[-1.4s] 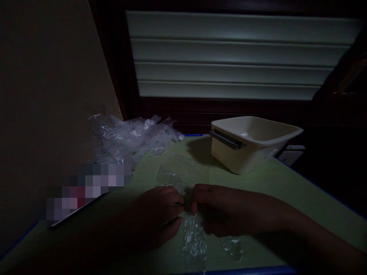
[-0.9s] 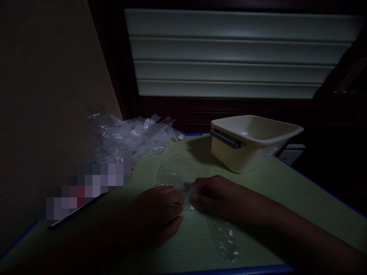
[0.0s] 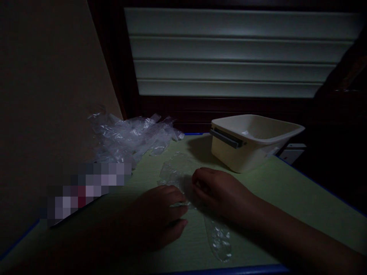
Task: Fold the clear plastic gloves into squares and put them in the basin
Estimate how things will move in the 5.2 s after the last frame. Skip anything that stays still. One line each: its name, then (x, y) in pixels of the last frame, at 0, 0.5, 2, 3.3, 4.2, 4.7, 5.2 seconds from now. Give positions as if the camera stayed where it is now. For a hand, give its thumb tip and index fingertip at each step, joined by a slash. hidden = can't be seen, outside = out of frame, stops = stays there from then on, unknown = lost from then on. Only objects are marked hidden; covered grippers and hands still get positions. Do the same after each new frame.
clear plastic glove: (188, 189) (188, 190) (187, 188) (185, 184) (186, 185) (185, 183) (183, 182)
left hand: (183, 219)/(187, 218) (184, 220)/(188, 219) (181, 221)/(189, 220) (181, 215)/(179, 219) (182, 217)/(179, 222) (182, 217)/(183, 218) (183, 219)/(184, 220)
right hand: (195, 188)/(194, 191) (194, 180)/(197, 184) (213, 250)/(200, 228) (201, 210)/(205, 199) (196, 191)/(196, 184) (195, 195)/(196, 197) (188, 194)/(190, 197)

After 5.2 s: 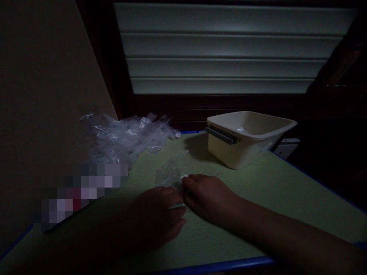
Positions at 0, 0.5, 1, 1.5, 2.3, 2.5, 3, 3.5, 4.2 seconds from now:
clear plastic glove: (180, 180) (183, 183) (185, 187) (184, 199) (188, 203) stops
left hand: (180, 217)/(182, 218) (181, 217)/(183, 219) (176, 203)/(181, 203) (166, 185)/(170, 185) (166, 186)/(169, 188) (166, 186)/(169, 189) (161, 175)/(158, 161) (160, 172)/(160, 169) (157, 173)/(160, 175)
right hand: (186, 192)/(187, 195) (193, 176)/(196, 178) (190, 182)/(188, 184) (198, 176)/(188, 176) (200, 167)/(200, 169) (199, 169)/(198, 170) (201, 164)/(197, 151) (200, 164)/(196, 152) (201, 168)/(198, 171)

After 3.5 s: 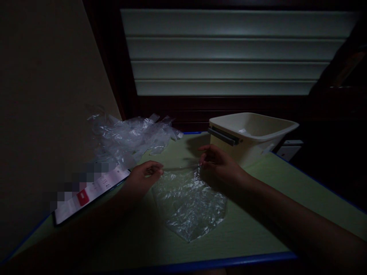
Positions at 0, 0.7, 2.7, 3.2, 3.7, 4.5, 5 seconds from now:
clear plastic glove: (189, 201) (189, 202) (190, 201) (190, 199) (191, 199) (188, 189) (188, 189)
left hand: (163, 171)/(163, 169) (160, 173)/(162, 174) (153, 183)/(161, 183) (153, 181)/(160, 183) (156, 178)/(162, 180) (164, 175)/(162, 177) (164, 175)/(162, 174)
right hand: (202, 164)/(198, 152) (202, 168)/(200, 171) unknown

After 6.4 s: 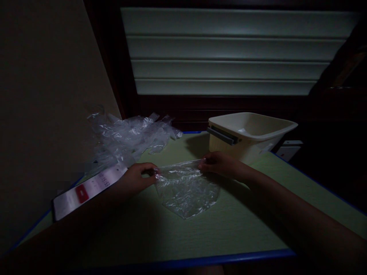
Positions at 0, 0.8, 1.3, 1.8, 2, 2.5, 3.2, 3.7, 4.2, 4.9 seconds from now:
clear plastic glove: (186, 187) (187, 189) (188, 189) (187, 192) (189, 193) (187, 193) (182, 196) (183, 196) (184, 195) (184, 186)
left hand: (160, 178)/(160, 176) (163, 177)/(161, 175) (161, 181)/(160, 178) (158, 180)/(160, 185) (158, 185)/(160, 186) (159, 183)/(160, 189) (157, 185)/(157, 191) (156, 186)/(163, 190) (152, 198)/(168, 191) (164, 205)/(170, 186)
right hand: (198, 168)/(203, 172) (201, 174)/(204, 172) (202, 175)/(203, 173) (206, 173)/(204, 175) (207, 173)/(205, 176) (213, 174)/(205, 178) (181, 200)/(172, 183) (181, 247)/(170, 193) (185, 243)/(175, 190) (172, 213)/(175, 177)

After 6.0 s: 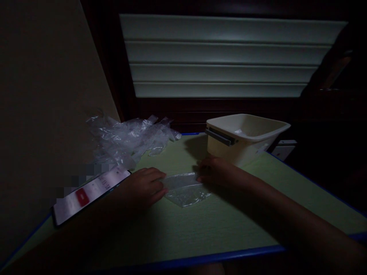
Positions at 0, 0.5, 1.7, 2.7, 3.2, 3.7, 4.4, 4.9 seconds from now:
clear plastic glove: (185, 188) (180, 179) (179, 181) (180, 184) (181, 186) (181, 187) (179, 189) (174, 190)
left hand: (164, 189)/(163, 190) (169, 182)/(165, 168) (167, 181)/(164, 184) (167, 184)/(162, 185) (165, 186)/(162, 191) (164, 188)/(165, 191) (162, 188)/(168, 192) (159, 191)/(165, 197)
right hand: (199, 179)/(201, 177) (196, 164)/(202, 164) (195, 181)/(197, 175) (198, 182)/(199, 182) (200, 184)/(198, 183) (202, 182)/(200, 183) (195, 182)/(190, 186) (178, 222)/(172, 184)

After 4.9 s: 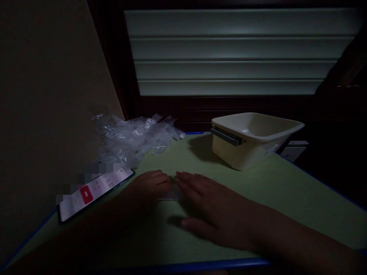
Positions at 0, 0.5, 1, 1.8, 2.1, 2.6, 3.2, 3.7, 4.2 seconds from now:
clear plastic glove: (178, 190) (182, 191) (184, 180) (188, 181) (192, 180) (182, 183) (179, 182) (180, 177) (180, 177)
left hand: (162, 191)/(169, 198) (167, 203)/(175, 202) (168, 205)/(179, 185) (170, 210)/(179, 189) (171, 211)/(180, 189) (171, 202)/(181, 197) (167, 196)/(179, 194) (170, 193)/(178, 192) (172, 190)/(177, 192)
right hand: (182, 224)/(175, 184) (181, 242)/(178, 191) (180, 210)/(183, 174) (192, 199)/(199, 172) (197, 186)/(208, 164) unknown

